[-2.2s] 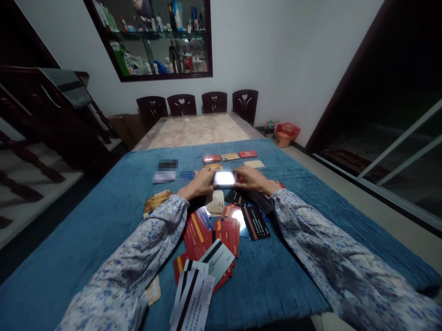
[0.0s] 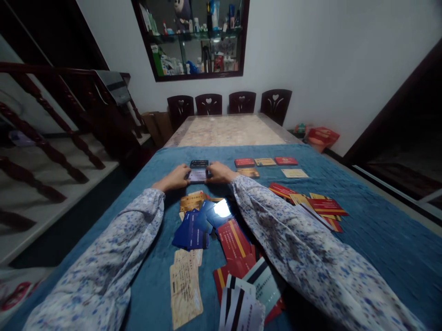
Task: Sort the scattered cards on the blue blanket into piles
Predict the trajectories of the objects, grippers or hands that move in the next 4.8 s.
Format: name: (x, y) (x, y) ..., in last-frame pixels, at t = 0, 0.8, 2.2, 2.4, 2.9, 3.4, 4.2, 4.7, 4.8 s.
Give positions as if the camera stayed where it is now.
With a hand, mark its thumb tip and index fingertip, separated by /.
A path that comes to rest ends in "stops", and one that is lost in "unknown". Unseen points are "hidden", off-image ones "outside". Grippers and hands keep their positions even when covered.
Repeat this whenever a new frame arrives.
left hand: (189, 181)/(193, 176) (187, 182)/(191, 179) (218, 175)/(222, 172) (231, 180)/(237, 178) (260, 191)/(266, 190) (282, 210)/(273, 204) (278, 206)/(269, 203) stops
right hand: (206, 182)/(207, 175) (205, 180)/(203, 178) (242, 172)/(240, 176) (258, 174)/(255, 178) (287, 187)/(285, 189) (285, 195)/(274, 194) (285, 197)/(274, 195) (286, 200)/(269, 193) (286, 200)/(268, 192)

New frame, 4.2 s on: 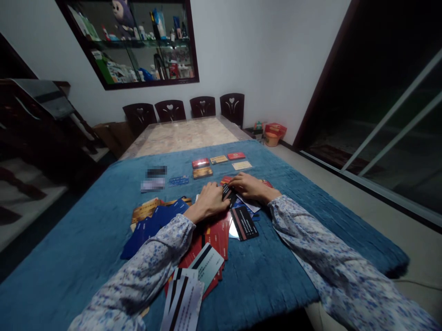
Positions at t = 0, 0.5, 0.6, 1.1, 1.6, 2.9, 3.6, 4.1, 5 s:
black card with white text: (227, 192) (228, 195) (227, 195) (227, 195) (228, 191) (218, 180) (217, 180) (218, 181) (203, 178)
left hand: (228, 199)/(222, 197) (226, 197)/(222, 198) (226, 197)/(222, 199) (223, 196)/(223, 199) (218, 194)/(221, 199) (207, 188)/(210, 177) (208, 189)/(212, 176) (208, 190)/(212, 178) (192, 187)/(194, 180)
right hand: (236, 189)/(227, 189) (236, 192)/(223, 189) (236, 192)/(222, 188) (231, 189)/(223, 187) (228, 185)/(226, 186) (228, 183)/(220, 174) (227, 186)/(220, 171) (228, 187)/(221, 176) (212, 184)/(210, 178)

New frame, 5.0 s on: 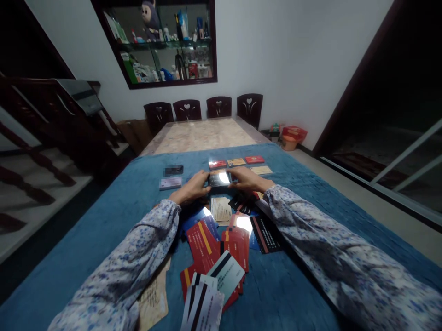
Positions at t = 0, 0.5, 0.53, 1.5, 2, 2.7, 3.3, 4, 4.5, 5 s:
black card with white text: (220, 179) (195, 177) (194, 177) (175, 168) stops
left hand: (209, 188)/(211, 181) (187, 185)/(189, 180) (186, 185)/(188, 180) (168, 176)/(171, 172) (166, 176)/(169, 173) (166, 178)/(169, 176) (166, 178)/(170, 175) (166, 172)/(170, 167) (180, 170)/(182, 173) (202, 177)/(205, 179)
right hand: (229, 187)/(227, 180) (208, 183)/(207, 177) (207, 183)/(206, 177) (187, 174)/(186, 168) (182, 175)/(183, 169) (183, 176)/(180, 172) (183, 175)/(180, 172) (184, 172)/(180, 165) (192, 171)/(190, 172) (210, 176)/(208, 178)

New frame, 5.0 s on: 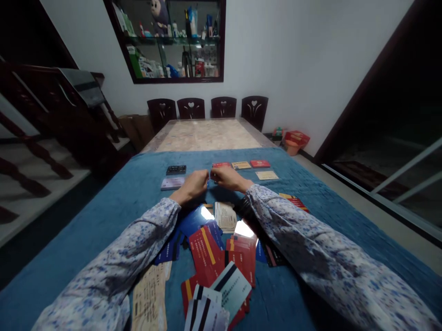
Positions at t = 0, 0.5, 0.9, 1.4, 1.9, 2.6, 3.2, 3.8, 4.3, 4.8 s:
black card with white text: hidden (246, 207) (247, 202) (248, 202) (246, 198) (244, 195) (246, 192) (244, 190) stops
left hand: (206, 179)/(208, 181) (228, 192)/(233, 193) (250, 210)/(243, 205) (249, 210)/(245, 200) (243, 204)/(244, 197) (241, 207)/(243, 194) (235, 195)/(241, 194) (229, 195)/(238, 186) (230, 195)/(236, 185) (233, 198)/(237, 180)
right hand: (214, 178)/(211, 179) (239, 187)/(236, 189) (248, 192)/(245, 193) (251, 196)/(245, 198) (258, 201)/(241, 194) (255, 200)/(240, 191) (249, 190)/(247, 190) (254, 191)/(246, 184) (253, 193)/(245, 182) (252, 194)/(246, 178)

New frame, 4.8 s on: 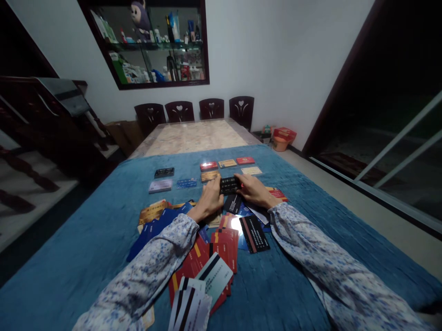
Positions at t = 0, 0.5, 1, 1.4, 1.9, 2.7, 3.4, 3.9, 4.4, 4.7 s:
black card with white text: (230, 185) (228, 185) (226, 186) (223, 186) (215, 186) (187, 182) (166, 173) (162, 170) stops
left hand: (220, 195)/(223, 178) (219, 195)/(222, 180) (219, 195)/(221, 181) (216, 195)/(219, 183) (209, 195)/(212, 184) (182, 190)/(185, 181) (162, 182)/(167, 174) (159, 178)/(162, 171) (158, 179)/(164, 175) (159, 180)/(164, 177)
right hand: (238, 190)/(232, 176) (237, 192)/(230, 178) (235, 193)/(229, 180) (233, 193)/(227, 181) (226, 193)/(219, 181) (199, 188)/(196, 179) (179, 180)/(178, 173) (174, 177)/(174, 170) (173, 177)/(174, 173) (174, 178)/(172, 174)

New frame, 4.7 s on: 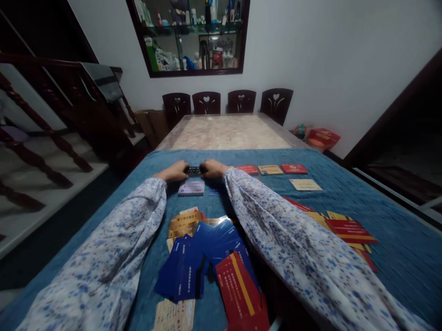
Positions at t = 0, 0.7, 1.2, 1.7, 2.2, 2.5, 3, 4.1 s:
black card with white text: (298, 236) (298, 236) (298, 236) (298, 236) (298, 236) (298, 236) (298, 236) (299, 223)
right hand: (203, 177)/(200, 171) (203, 177)/(198, 169) (203, 177)/(197, 168) (208, 167)/(205, 166) (235, 164)/(233, 167) (259, 168)/(256, 173) (289, 189)/(286, 193) (288, 214)/(279, 210)

